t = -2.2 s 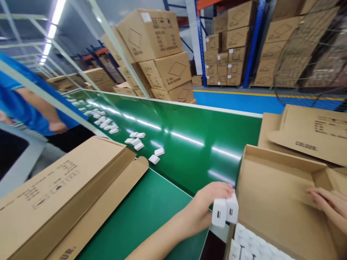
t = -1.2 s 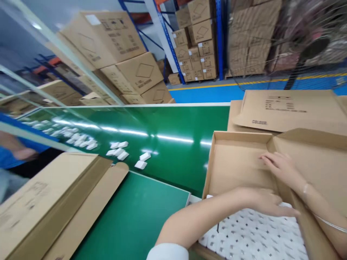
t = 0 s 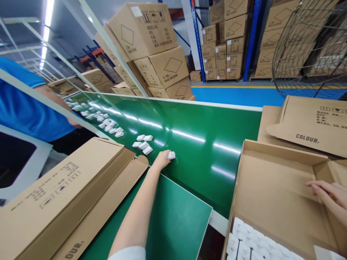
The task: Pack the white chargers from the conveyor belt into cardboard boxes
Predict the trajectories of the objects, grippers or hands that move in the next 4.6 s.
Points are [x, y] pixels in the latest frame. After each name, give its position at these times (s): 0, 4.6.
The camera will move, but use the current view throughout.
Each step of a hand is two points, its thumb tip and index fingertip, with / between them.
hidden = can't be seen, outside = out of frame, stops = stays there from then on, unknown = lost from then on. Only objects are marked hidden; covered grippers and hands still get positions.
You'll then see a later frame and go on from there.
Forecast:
left hand: [170, 160]/[173, 154] outside

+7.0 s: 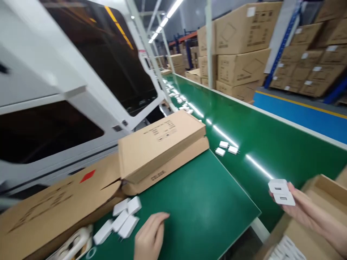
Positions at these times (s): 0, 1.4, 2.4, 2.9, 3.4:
bunch of three white chargers: [226, 149] [226, 149] [245, 172] [264, 181] outside
left hand: [173, 215]/[180, 213] [225, 152]/[226, 151] [242, 177]/[247, 163] [238, 169]/[244, 169] [239, 172]/[244, 171]
right hand: [291, 191]/[278, 190] outside [252, 180]/[250, 166] [268, 170]/[260, 173] outside/[321, 244]

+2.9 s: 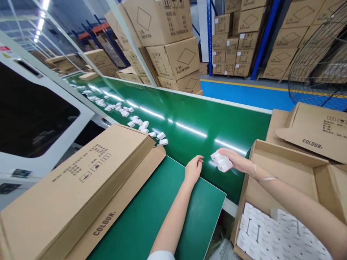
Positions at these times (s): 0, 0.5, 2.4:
bunch of three white chargers: [222, 161] [274, 214] hidden
white charger: [163, 142] [163, 142] [172, 140]
left hand: [198, 161]/[204, 158] [200, 163]/[205, 160] [182, 150]/[185, 145]
right hand: [219, 152]/[216, 156] [268, 189]/[255, 201] unknown

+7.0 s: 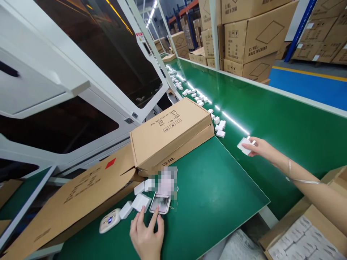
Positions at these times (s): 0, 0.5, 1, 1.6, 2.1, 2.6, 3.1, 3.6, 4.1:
pair of white chargers: [247, 147] [285, 191] [297, 204] outside [318, 223] [328, 226] hidden hidden hidden
pair of white chargers: [221, 130] [221, 130] [221, 130] [232, 136] [230, 137] [253, 155] [345, 233] outside outside
left hand: [158, 215]/[160, 207] [160, 214]/[160, 206] [187, 190]/[189, 182] [230, 146]/[233, 145] [227, 142]/[228, 136] [253, 159]/[249, 154] outside/[326, 213] [230, 140]/[230, 127] [242, 138]/[234, 130]
right hand: [241, 145]/[243, 146] [288, 182]/[274, 181] [299, 195]/[278, 194] outside/[333, 231] [322, 228]/[308, 216] [342, 212]/[326, 202] [320, 201]/[312, 212] outside/[341, 221] outside

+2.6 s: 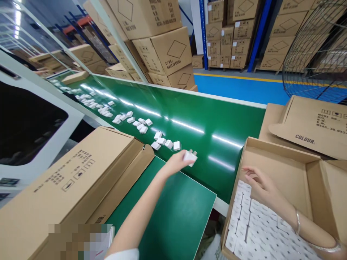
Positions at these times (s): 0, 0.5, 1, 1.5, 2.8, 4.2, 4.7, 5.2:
pair of white chargers: [190, 157] [237, 200] [263, 204] [263, 191] [261, 197] hidden hidden hidden
white charger: [177, 146] [177, 146] [177, 146] [177, 146] [205, 144] hidden hidden hidden
smartphone: [99, 243] [99, 243] [99, 243] [99, 243] [99, 243] [99, 243] [99, 243] outside
left hand: [192, 160]/[190, 157] [247, 216]/[235, 184] [173, 150]/[169, 137] [183, 143]/[174, 137] [206, 147]/[201, 138] [176, 213]/[181, 205] outside/[111, 246] outside
right hand: [245, 175]/[241, 170] [230, 177]/[232, 186] [245, 180]/[244, 184] [252, 174]/[253, 179] [257, 171]/[250, 172] unknown

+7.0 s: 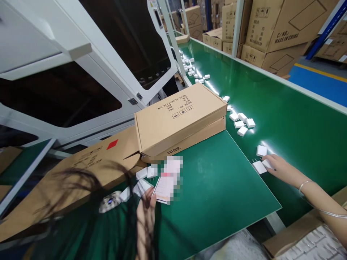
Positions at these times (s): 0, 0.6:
white charger: [268, 164] [279, 175]
left hand: [154, 193]/[152, 187] [162, 181]/[152, 178]
right hand: [267, 167]/[262, 162] [273, 175]/[269, 167]

